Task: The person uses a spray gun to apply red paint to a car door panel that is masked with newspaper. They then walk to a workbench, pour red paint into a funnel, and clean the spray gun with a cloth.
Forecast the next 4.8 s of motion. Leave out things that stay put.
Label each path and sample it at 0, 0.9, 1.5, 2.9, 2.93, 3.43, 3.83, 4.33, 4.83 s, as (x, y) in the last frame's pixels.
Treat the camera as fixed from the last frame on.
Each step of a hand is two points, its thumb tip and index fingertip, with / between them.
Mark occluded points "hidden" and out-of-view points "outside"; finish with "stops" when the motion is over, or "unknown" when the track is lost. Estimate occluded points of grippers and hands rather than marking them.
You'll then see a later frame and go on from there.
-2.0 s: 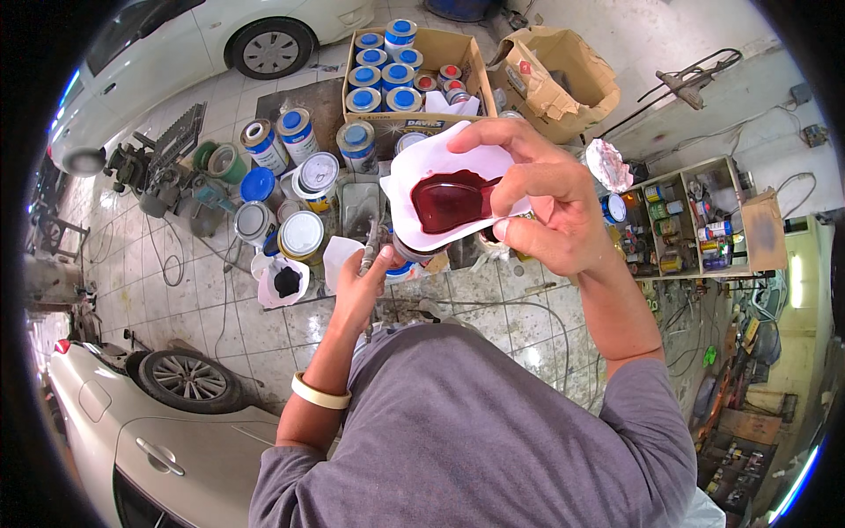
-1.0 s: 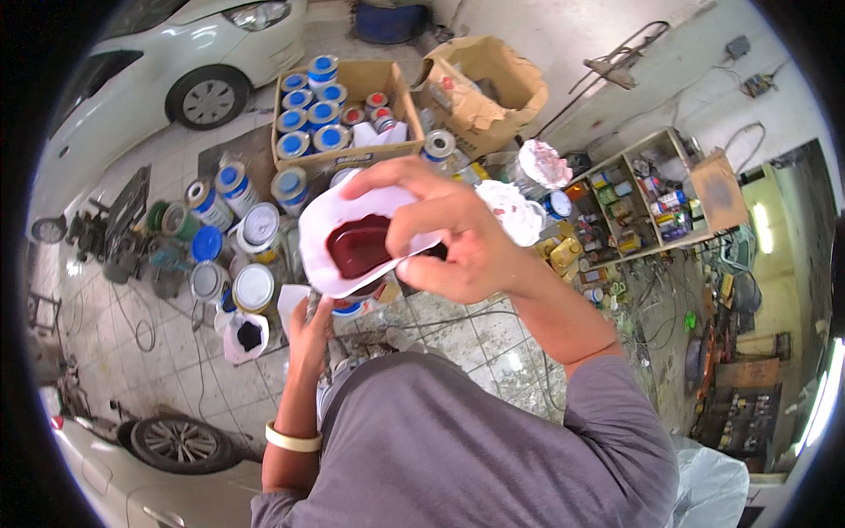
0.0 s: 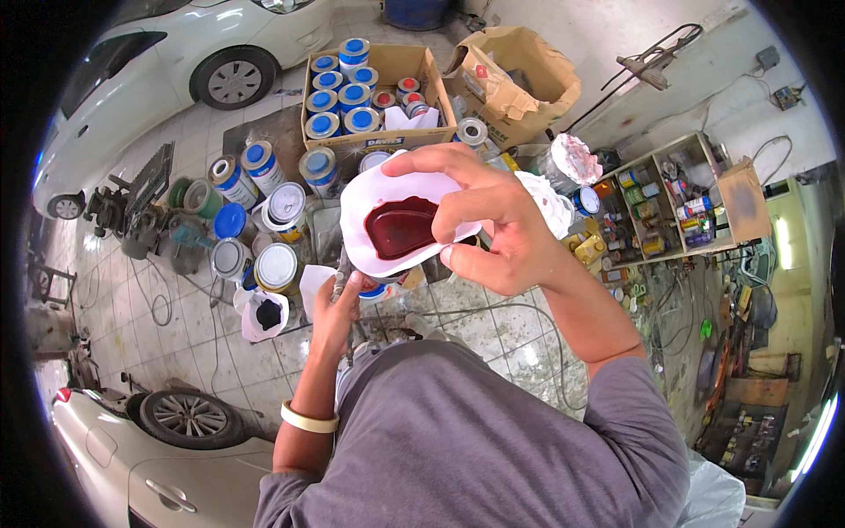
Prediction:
white paper paint strainer with red paint: (400, 220) (397, 221) (413, 216) (437, 226) (436, 225) (439, 217) (443, 215) (448, 215) (461, 202)
metal spray gun with paint cup: (353, 273) (363, 270) (371, 266) (377, 266) (377, 266) (384, 260) (385, 259) (388, 258) (396, 257)
left hand: (355, 272)/(339, 276) (357, 271)/(334, 276) (365, 265)/(347, 271) (377, 271)/(366, 268) (377, 270)/(364, 267) (380, 263)/(356, 264) (383, 262)/(359, 261) (386, 261)/(361, 261) (390, 261)/(376, 260)
right hand: (454, 250)/(457, 245) (447, 250)/(449, 243) (460, 246)/(468, 241) (484, 254)/(494, 251) (485, 254)/(494, 250) (488, 250)/(498, 243) (495, 251)/(504, 244) (500, 250)/(509, 243) (511, 239)/(522, 233)

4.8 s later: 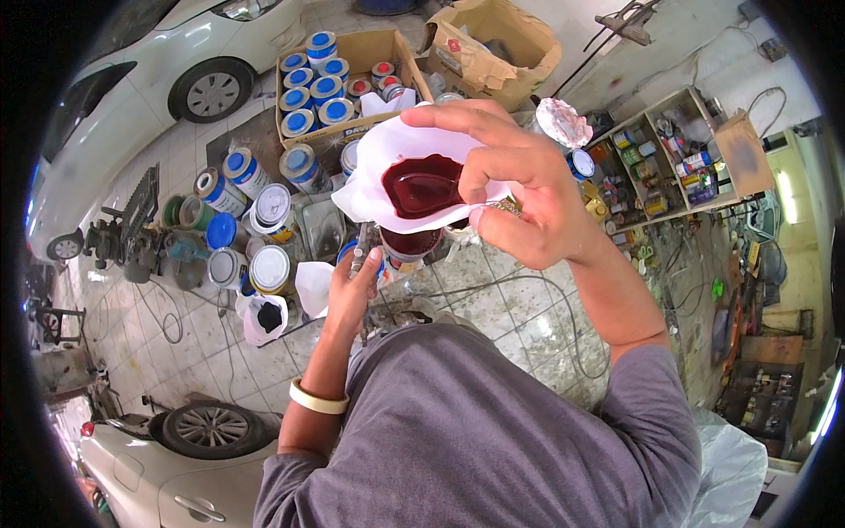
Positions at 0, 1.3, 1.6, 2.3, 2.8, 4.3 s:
white paper paint strainer with red paint: (422, 178) (397, 195) (394, 191) (365, 196) (406, 186) (465, 172)
metal spray gun with paint cup: (384, 243) (372, 250) (378, 238) (363, 239) (375, 237) (393, 226)
left hand: (376, 248)/(365, 249) (367, 251)/(351, 253) (368, 251)/(368, 255) (356, 247)/(358, 257) (370, 242)/(368, 249) (392, 225)/(384, 229)
right hand: (482, 211)/(494, 202) (465, 212)/(470, 203) (461, 215)/(464, 202) (434, 210)/(437, 196) (469, 210)/(476, 199) (496, 199)/(509, 200)

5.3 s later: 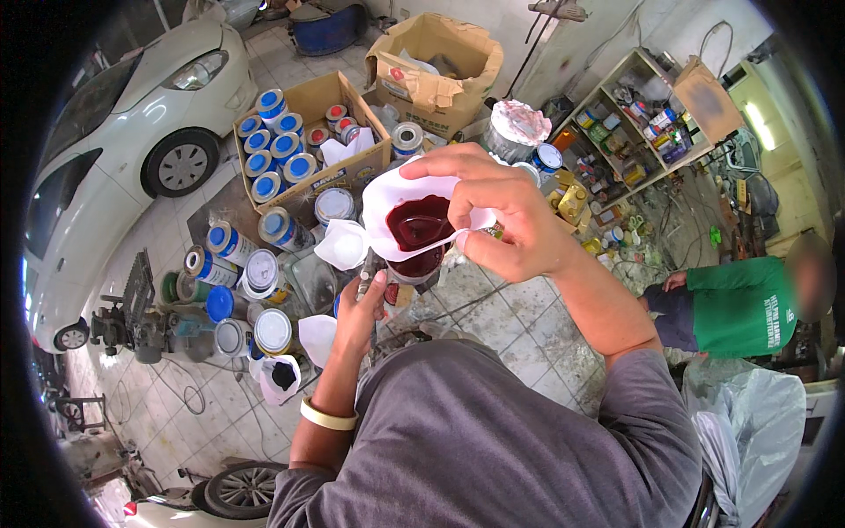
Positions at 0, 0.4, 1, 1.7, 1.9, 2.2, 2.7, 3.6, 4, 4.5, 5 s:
white paper paint strainer with red paint: (416, 215) (439, 198) (444, 208) (445, 224) (438, 226) (439, 223) (449, 220) (474, 224) (467, 224) stops
metal spray gun with paint cup: (392, 269) (397, 268) (397, 271) (392, 277) (395, 278) (393, 273) (396, 276) (408, 271) stops
left hand: (380, 273)/(365, 276) (386, 276)/(375, 277) (388, 281)/(379, 282) (385, 280)/(386, 292) (386, 282)/(381, 299) (384, 278)/(373, 281) (388, 278)/(378, 281) (400, 272)/(395, 289) (403, 278)/(389, 276) stops
right hand: (468, 236)/(475, 232) (496, 228)/(505, 222) (503, 237)/(513, 226) (486, 255)/(499, 253) (485, 253)/(499, 251) (488, 253)/(499, 250) (493, 252)/(503, 249) (505, 249)/(521, 250) (512, 250)/(523, 249) stops

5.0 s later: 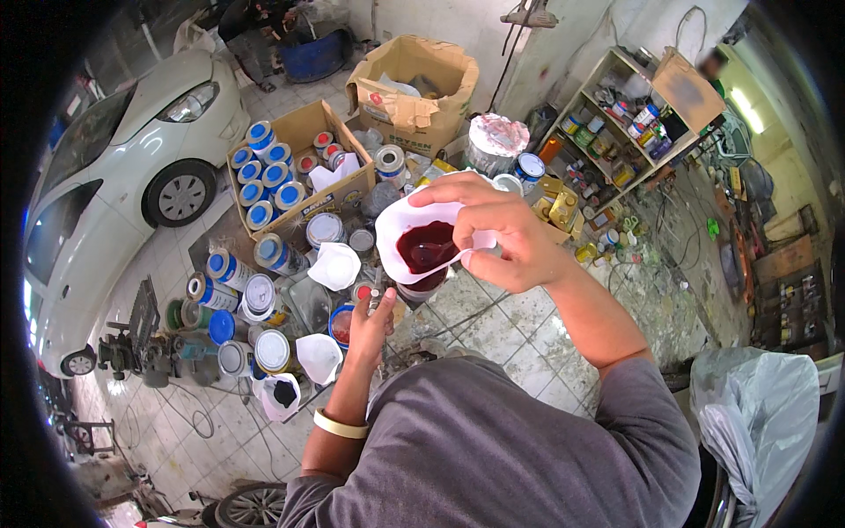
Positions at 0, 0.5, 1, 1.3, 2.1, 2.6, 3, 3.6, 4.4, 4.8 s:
white paper paint strainer with red paint: (424, 238) (419, 242) (420, 231) (418, 244) (411, 248) (412, 243) (407, 247) (403, 252) (399, 248) (407, 243)
metal spray gun with paint cup: (393, 286) (395, 285) (392, 286) (393, 286) (389, 291) (382, 278) (379, 283) stops
left hand: (389, 290)/(374, 293) (389, 288)/(376, 291) (389, 292)/(373, 295) (389, 292)/(375, 295) (381, 296)/(384, 301) (370, 283)/(375, 302) stops
right hand: (471, 254)/(483, 248) (461, 258)/(473, 251) (461, 253)/(469, 250) (458, 257)/(467, 254) (448, 263)/(459, 260) (440, 260)/(453, 257) (437, 262)/(449, 259) (430, 267)/(444, 263) (426, 265)/(440, 260) (432, 261)/(447, 255)

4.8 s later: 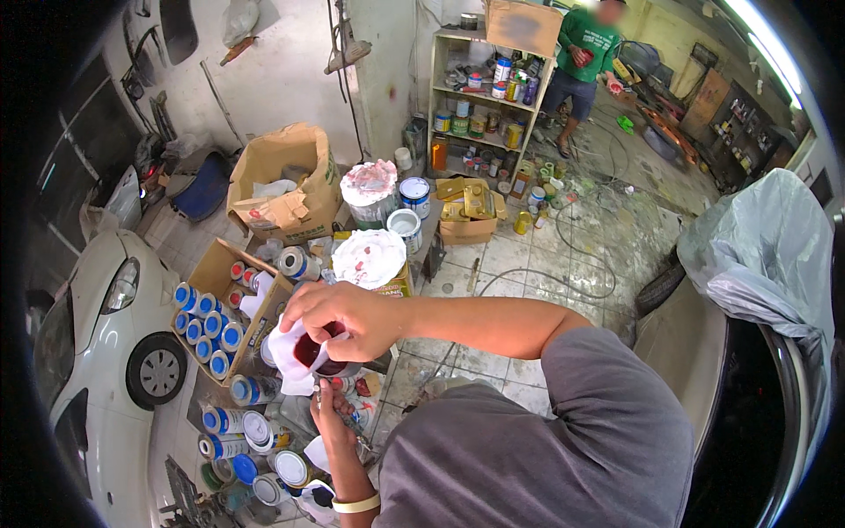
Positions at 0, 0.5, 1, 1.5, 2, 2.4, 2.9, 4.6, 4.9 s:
white paper paint strainer with red paint: (304, 346) (312, 348) (305, 344) (310, 342) (312, 347) (304, 345) (294, 344) (300, 369) (301, 361)
left hand: (319, 379)/(336, 387) (320, 382)/(338, 388) (329, 384)/(340, 389) (327, 385)/(337, 387) (319, 385)/(338, 392) (319, 385)/(334, 392) (323, 384)/(336, 391) (324, 397)/(333, 402) (324, 394)/(329, 397)
right hand: (331, 347)/(338, 337) (335, 345)/(341, 336) (340, 339)/(345, 332) (346, 345)/(352, 337) (341, 351)/(349, 343) (336, 344)/(344, 337) (331, 343)/(334, 337) (336, 368)/(337, 363) (334, 359)/(340, 352)

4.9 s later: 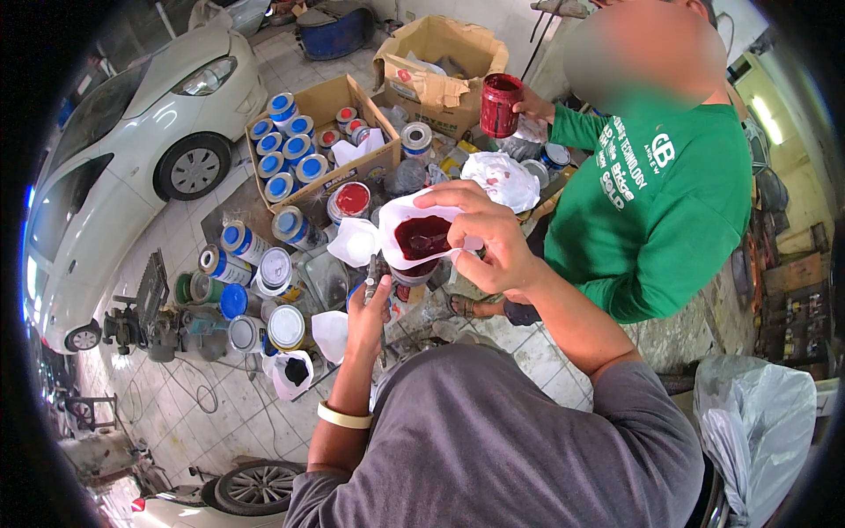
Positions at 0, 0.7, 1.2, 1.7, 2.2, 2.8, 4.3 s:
white paper paint strainer with red paint: (420, 231) (428, 219) (439, 212) (444, 217) (468, 205) (444, 230) (449, 233)
metal spray gun with paint cup: (392, 271) (396, 267) (401, 263) (400, 266) (399, 262) (333, 293) (240, 402)
left hand: (385, 276)/(378, 281) (390, 273)/(371, 281) (394, 273)/(378, 280) (394, 277)/(379, 283) (392, 272)/(383, 280) (321, 307)/(334, 316) (236, 409)/(249, 408)
right hand: (457, 251)/(471, 249) (464, 235)/(475, 232) (473, 229)/(480, 225) (478, 234)/(486, 229) (499, 223)/(503, 221) (451, 242)/(456, 240) (362, 328)/(344, 296)

